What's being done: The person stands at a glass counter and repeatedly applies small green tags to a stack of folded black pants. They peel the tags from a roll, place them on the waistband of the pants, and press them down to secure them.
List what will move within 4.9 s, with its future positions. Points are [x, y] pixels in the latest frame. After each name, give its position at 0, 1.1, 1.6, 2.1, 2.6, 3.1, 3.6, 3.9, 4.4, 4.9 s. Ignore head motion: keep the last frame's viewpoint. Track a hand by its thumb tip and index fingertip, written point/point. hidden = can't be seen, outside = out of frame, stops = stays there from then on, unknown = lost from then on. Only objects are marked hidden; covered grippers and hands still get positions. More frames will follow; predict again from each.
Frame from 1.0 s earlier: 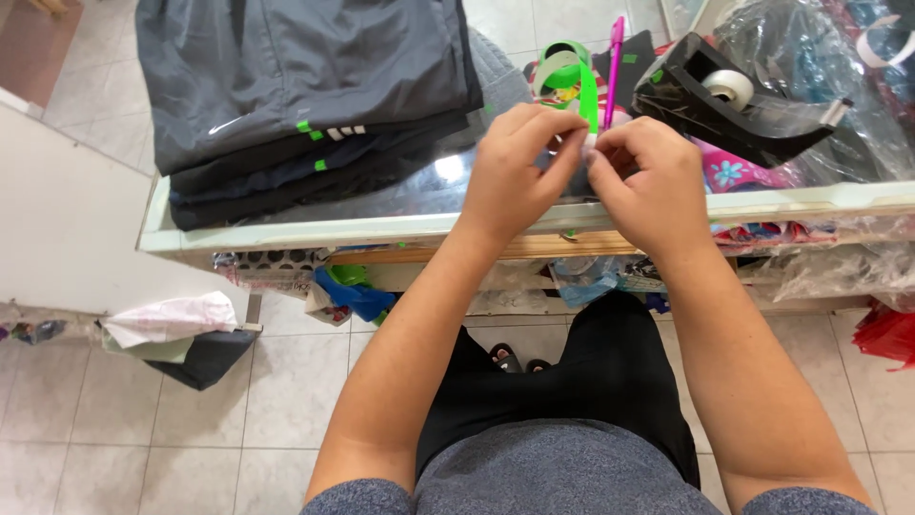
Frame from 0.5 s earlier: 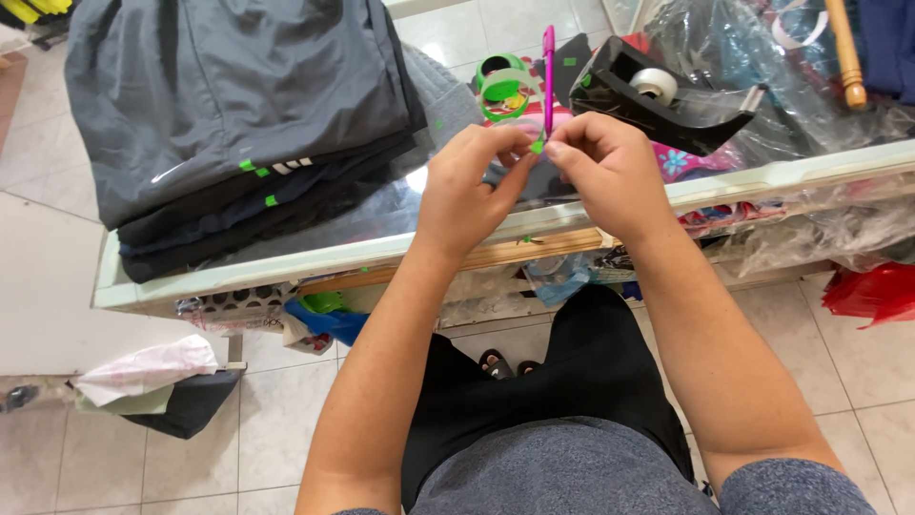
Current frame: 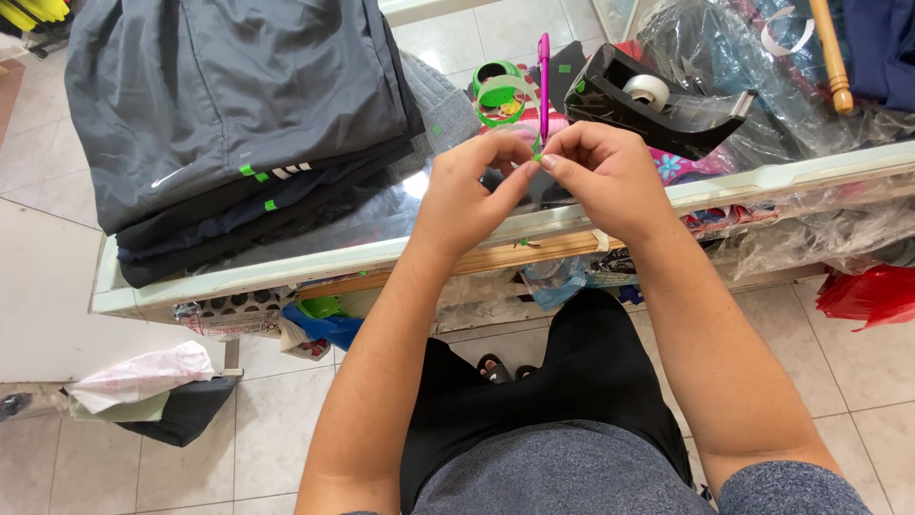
piece of clear tape: hidden hidden hidden hidden hidden [771, 130] [792, 136] [793, 137] [779, 146] hidden
left hand: [535, 165]/[530, 153] [523, 164]/[519, 175] [523, 164]/[517, 177] [520, 164]/[516, 178] [520, 164]/[515, 178] [525, 164]/[515, 177] [525, 165]/[519, 178] [525, 164]/[522, 176] [524, 166]/[521, 177] [527, 164]/[523, 165]
right hand: [544, 157]/[542, 151] [735, 95]/[728, 117] [725, 107]/[729, 126] [722, 108]/[725, 136] [768, 100]/[794, 123] [795, 127]/[785, 152] [809, 139]/[789, 160] [815, 141]/[795, 157] [806, 157]/[781, 166] [781, 162]/[774, 173]

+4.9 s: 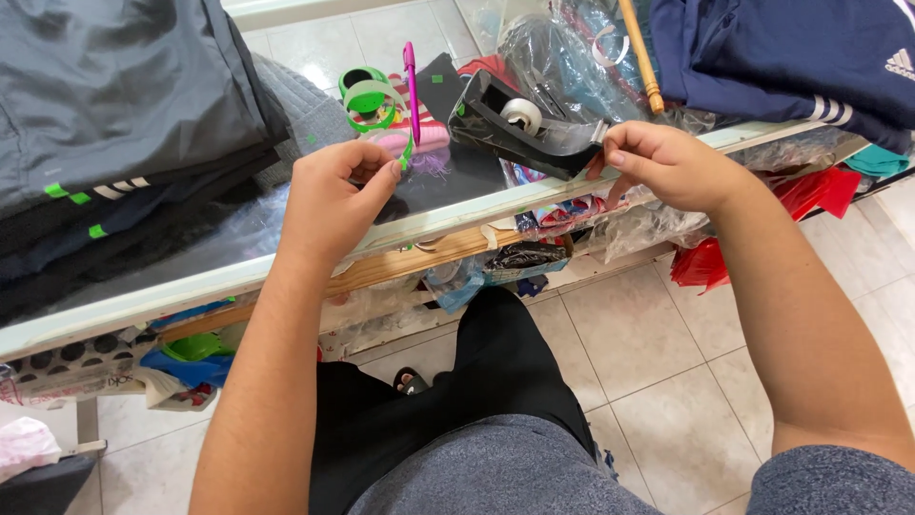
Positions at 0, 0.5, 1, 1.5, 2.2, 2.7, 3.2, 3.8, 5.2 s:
small green tag: [403, 162] [402, 164] [416, 193] [415, 414] [419, 441] [425, 438] stops
piece of clear tape: hidden hidden hidden [443, 402] [431, 432] [427, 441] stops
left hand: [396, 166]/[392, 169] [395, 170]/[391, 169] [408, 204]/[408, 201] [412, 415]/[415, 413] [411, 446]/[415, 439] [414, 445]/[418, 435] stops
right hand: [613, 154]/[610, 164] [615, 163]/[615, 177] [581, 300]/[582, 295] [452, 425]/[454, 423] [438, 452]/[437, 441] [442, 452]/[433, 423] stops

